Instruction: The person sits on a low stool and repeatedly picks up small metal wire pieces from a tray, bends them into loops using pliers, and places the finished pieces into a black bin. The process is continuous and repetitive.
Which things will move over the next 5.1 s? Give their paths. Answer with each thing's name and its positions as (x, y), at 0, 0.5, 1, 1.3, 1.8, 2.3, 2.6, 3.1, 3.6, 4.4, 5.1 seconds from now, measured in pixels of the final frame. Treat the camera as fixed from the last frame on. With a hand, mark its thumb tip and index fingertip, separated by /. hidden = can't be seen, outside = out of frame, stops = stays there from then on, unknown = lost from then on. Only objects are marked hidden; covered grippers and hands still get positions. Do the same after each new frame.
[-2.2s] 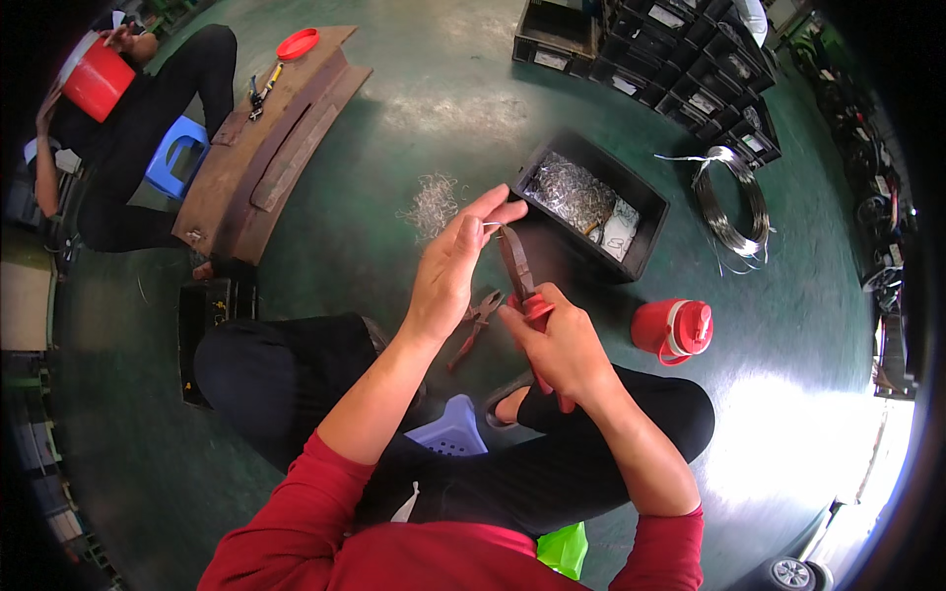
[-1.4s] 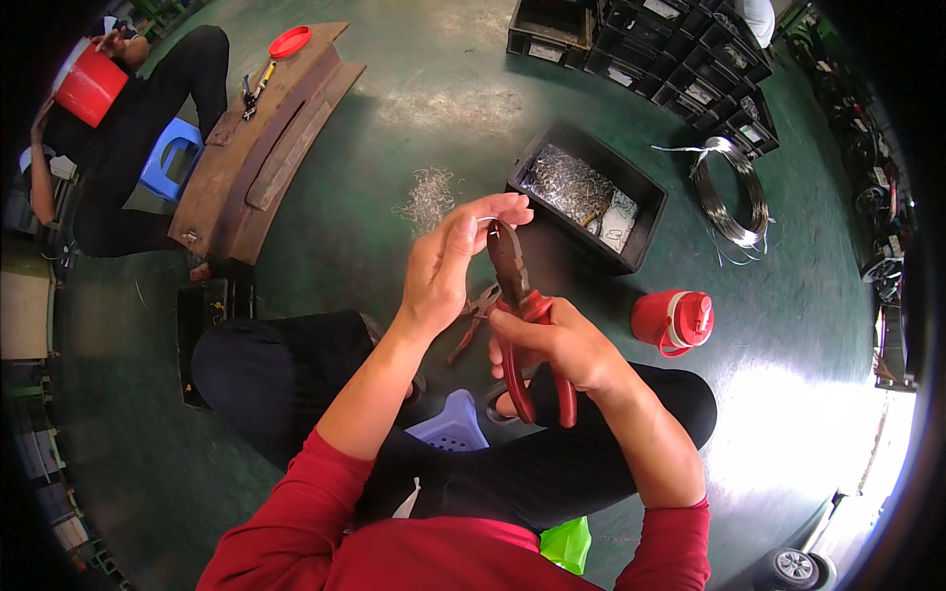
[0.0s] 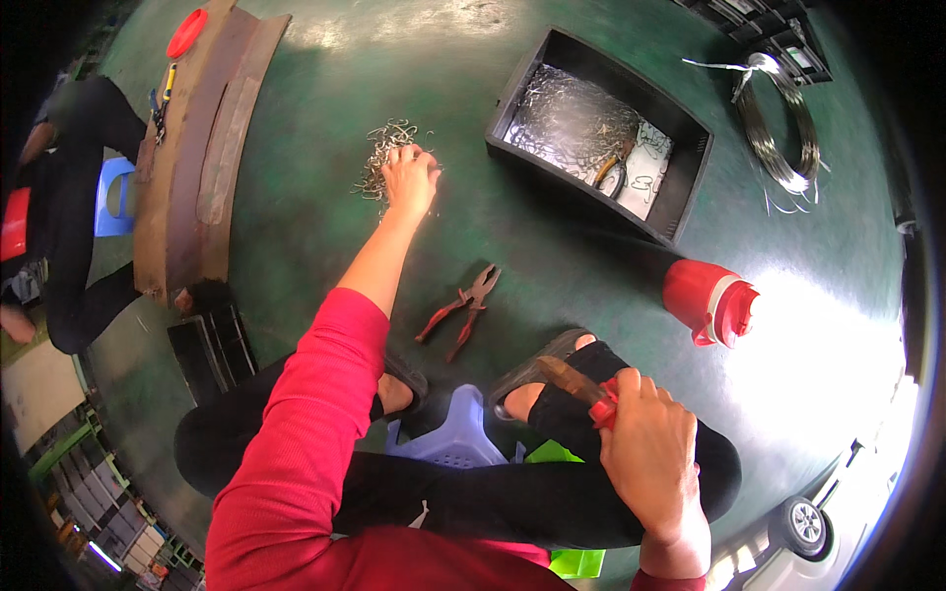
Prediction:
red-handled pliers: (600, 400) (594, 400) (552, 413) (492, 473) (528, 413) (535, 398) (534, 400) (529, 408) (537, 400) (565, 337) (561, 393)
small metal wire piece: hidden (425, 171) (410, 296) (392, 386) (421, 300) (432, 323) (433, 330) (420, 332) (430, 328) (437, 318) (474, 343)
left hand: (436, 174)/(431, 167) (420, 172)/(425, 173) (387, 294)/(392, 266) (338, 379)/(338, 367) (273, 424)/(347, 291) (390, 362)/(388, 370) (396, 370)/(398, 383) (371, 370)/(387, 385) (382, 357)/(394, 383) (400, 322)/(393, 381) (443, 388)/(488, 356)
right hand: (617, 421)/(626, 402) (601, 418)/(624, 400) (509, 451)/(506, 409) (457, 509)/(446, 472) (478, 446)/(495, 415) (489, 433)/(532, 398) (489, 436)/(533, 402) (484, 449)/(517, 403) (494, 434)/(535, 404) (592, 352)/(599, 336) (524, 425)/(552, 384)

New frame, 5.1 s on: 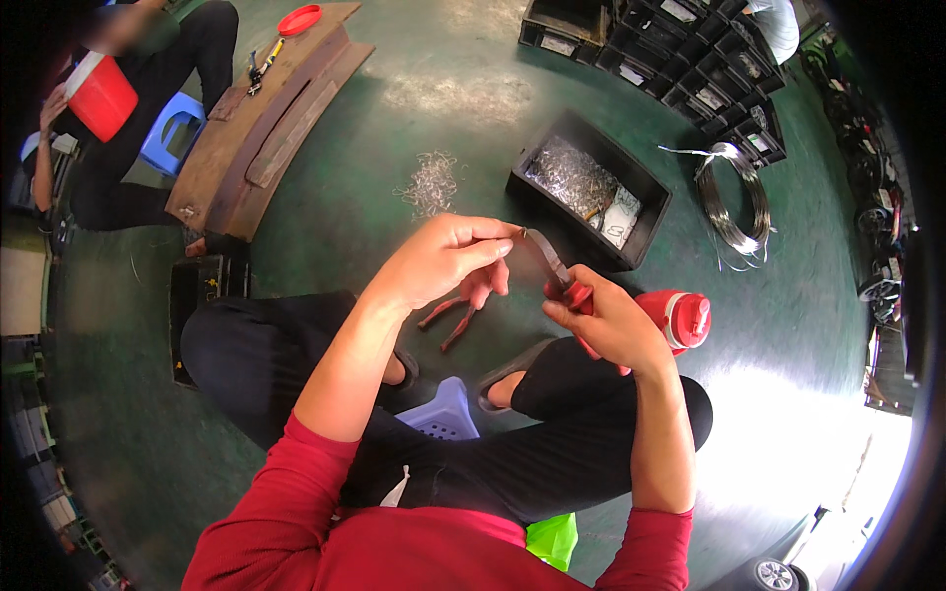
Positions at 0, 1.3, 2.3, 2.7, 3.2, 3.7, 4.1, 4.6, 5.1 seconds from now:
red-handled pliers: (569, 290) (568, 276) (572, 277) (529, 302) (549, 293) (563, 280) (569, 283) (566, 281) (575, 278)
small metal wire piece: (522, 232) (528, 236) (492, 187) (505, 192) (505, 214) (523, 223) (531, 228) (529, 230) (515, 215)
left hand: (505, 244)/(532, 236) (508, 249)/(529, 253) (490, 201)/(508, 201) (498, 202)/(522, 187) (461, 171)/(496, 161) (506, 235)/(535, 230) (516, 240)/(542, 230) (515, 241)/(539, 226) (509, 227)/(512, 211)
right hand: (544, 308)/(560, 293) (548, 293)/(569, 282) (543, 287)/(544, 287) (518, 304)/(485, 319) (516, 304)/(519, 311) (531, 293)/(554, 293) (537, 286)/(559, 287) (537, 280)/(558, 279) (556, 300)/(574, 283)

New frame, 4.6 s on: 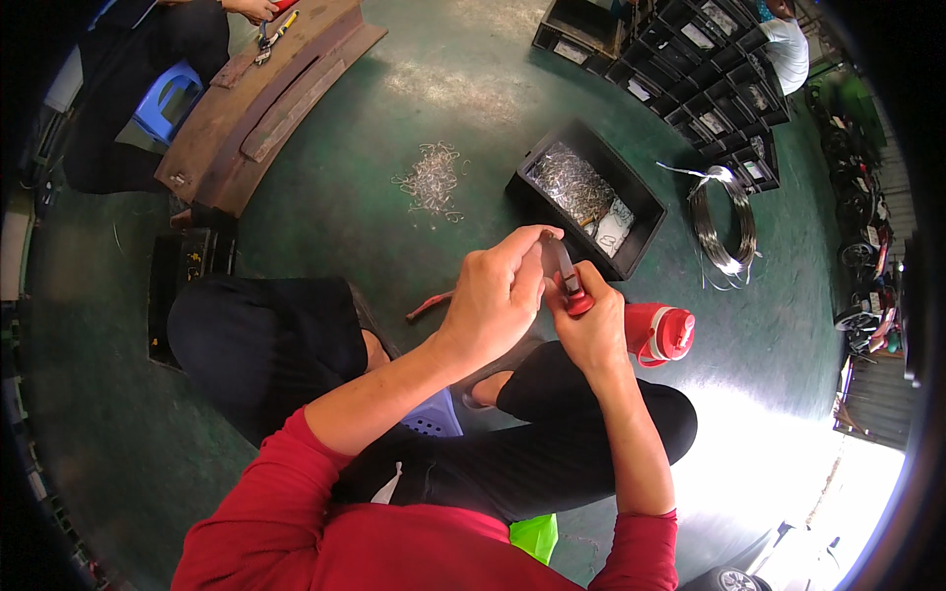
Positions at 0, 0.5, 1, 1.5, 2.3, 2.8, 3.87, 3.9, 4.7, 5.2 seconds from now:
red-handled pliers: (572, 288) (580, 285) (590, 335) (577, 341) (518, 365) (509, 388) (541, 382) (541, 380) (589, 266) (567, 269)
small metal wire piece: (545, 235) (533, 219) hidden hidden hidden hidden hidden hidden hidden hidden
small metal wire piece: hidden hidden hidden hidden hidden hidden (479, 163) (479, 163) (523, 189) (528, 200)
left hand: (536, 245)/(558, 232) (526, 230)/(530, 214) (646, 143)/(645, 135) (560, 224)/(571, 202) (465, 227)/(475, 219) (347, 192)/(315, 173) (473, 173)/(469, 168) (481, 167)/(476, 163) (516, 189)/(529, 188) (518, 197)/(539, 199)
right hand: (545, 284)/(565, 285) (560, 305)/(577, 290) (583, 355)/(607, 336) (575, 357)/(596, 337) (519, 368)/(525, 353) (516, 390)/(518, 368) (548, 379)/(552, 373) (548, 376)/(553, 370) (571, 291)/(575, 279) (547, 289)/(552, 278)

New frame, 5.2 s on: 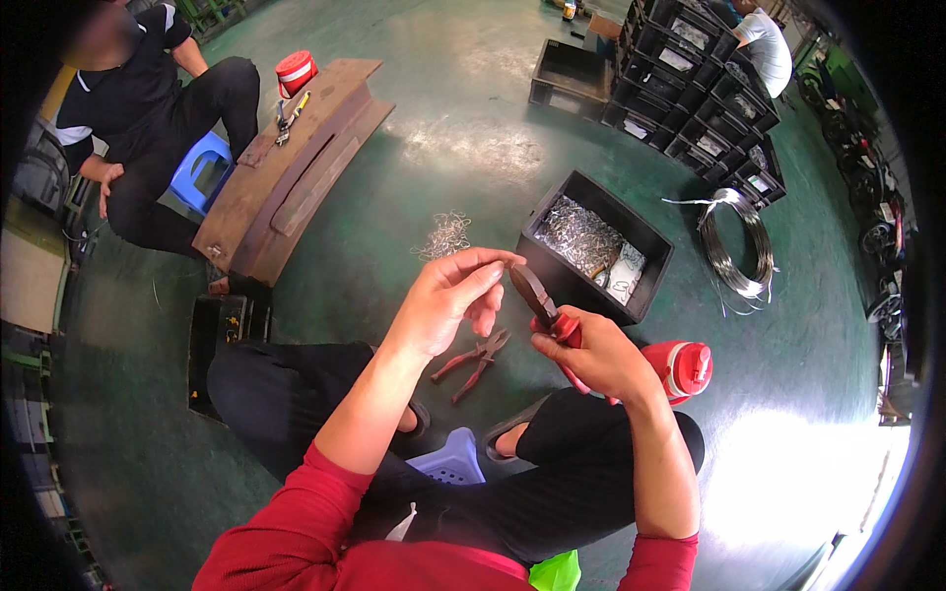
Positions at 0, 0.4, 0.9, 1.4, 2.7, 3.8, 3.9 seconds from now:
red-handled pliers: (557, 322) (558, 322) (567, 320) (568, 319) (526, 341) (555, 332) (555, 332)
small metal wire piece: (511, 264) (513, 268) (520, 279) (527, 281) (498, 250) (511, 271) (511, 271)
left hand: (497, 264)/(519, 262) (498, 267)/(520, 264) (502, 291)/(532, 282) (507, 289)/(531, 282) (488, 255)/(507, 239) (494, 282)/(515, 271) (495, 276)/(518, 268)
right hand: (537, 342)/(546, 332) (539, 340)/(551, 335) (541, 334)/(562, 330) (550, 319)/(568, 319) (515, 347)/(491, 365) (532, 348)/(539, 341) (532, 345)/(540, 337)

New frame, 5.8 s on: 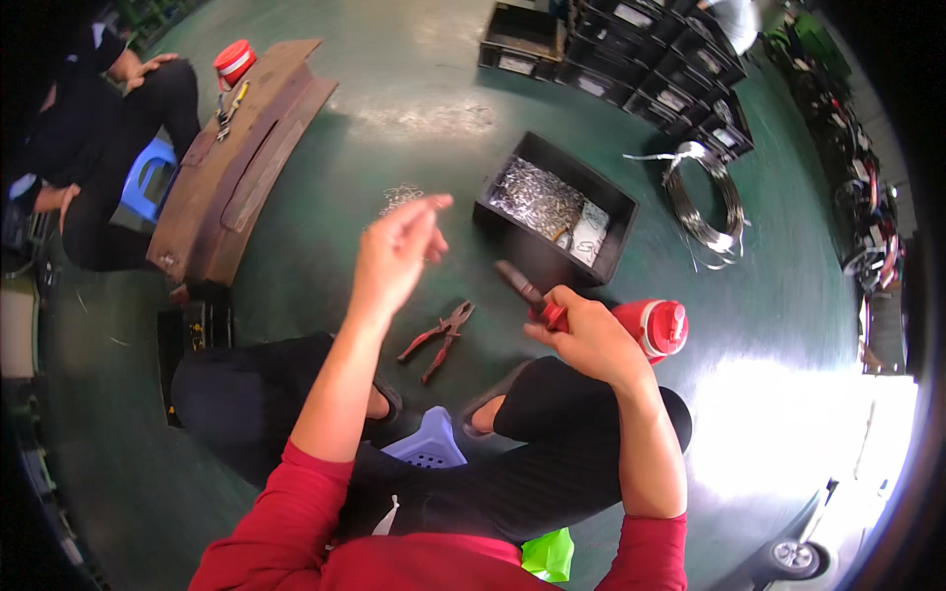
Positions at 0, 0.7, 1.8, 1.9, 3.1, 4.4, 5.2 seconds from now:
red-handled pliers: (545, 309) (557, 371) (561, 302) (563, 306) (522, 300) (530, 288) (476, 319)
small metal wire piece: hidden hidden (442, 210) (445, 222) (471, 253) (484, 254) (443, 227)
left hand: (441, 212)/(458, 199) (377, 226)/(375, 225) (433, 218)/(437, 215) (440, 220)/(445, 215) (457, 257)/(482, 249) (465, 268)/(483, 255) (426, 231)/(447, 215)
right hand: (532, 330)/(551, 316) (573, 383)/(574, 358) (561, 330)/(577, 309) (559, 326)/(575, 305) (501, 326)/(518, 311) (513, 293)/(529, 278) (462, 322)/(443, 350)

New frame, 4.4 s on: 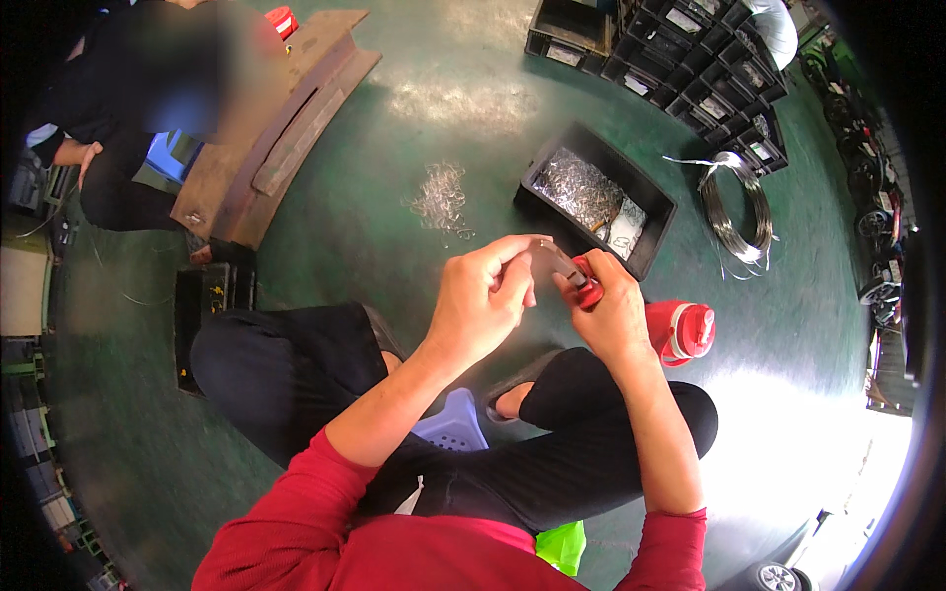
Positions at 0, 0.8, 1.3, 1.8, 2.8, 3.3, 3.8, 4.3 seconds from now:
red-handled pliers: (579, 281) (535, 306) (534, 309) (565, 284) (559, 296) (564, 289) (568, 283) (568, 280)
small metal wire piece: (541, 242) (511, 210) (510, 218) (525, 229) (523, 239) (529, 240) stops
left hand: (526, 254)/(543, 242) (494, 211)/(514, 198) (498, 219)/(520, 205) (501, 232)/(515, 233) (509, 251)/(530, 237) (509, 251)/(532, 243) (518, 249)/(538, 240) (518, 248)/(538, 236)
right hand: (563, 285)/(580, 271) (525, 308)/(495, 335) (524, 313)/(496, 343) (536, 301)/(560, 297) (529, 317)/(548, 311) (541, 302)/(560, 294) (545, 290)/(567, 288) (546, 284)/(569, 279)

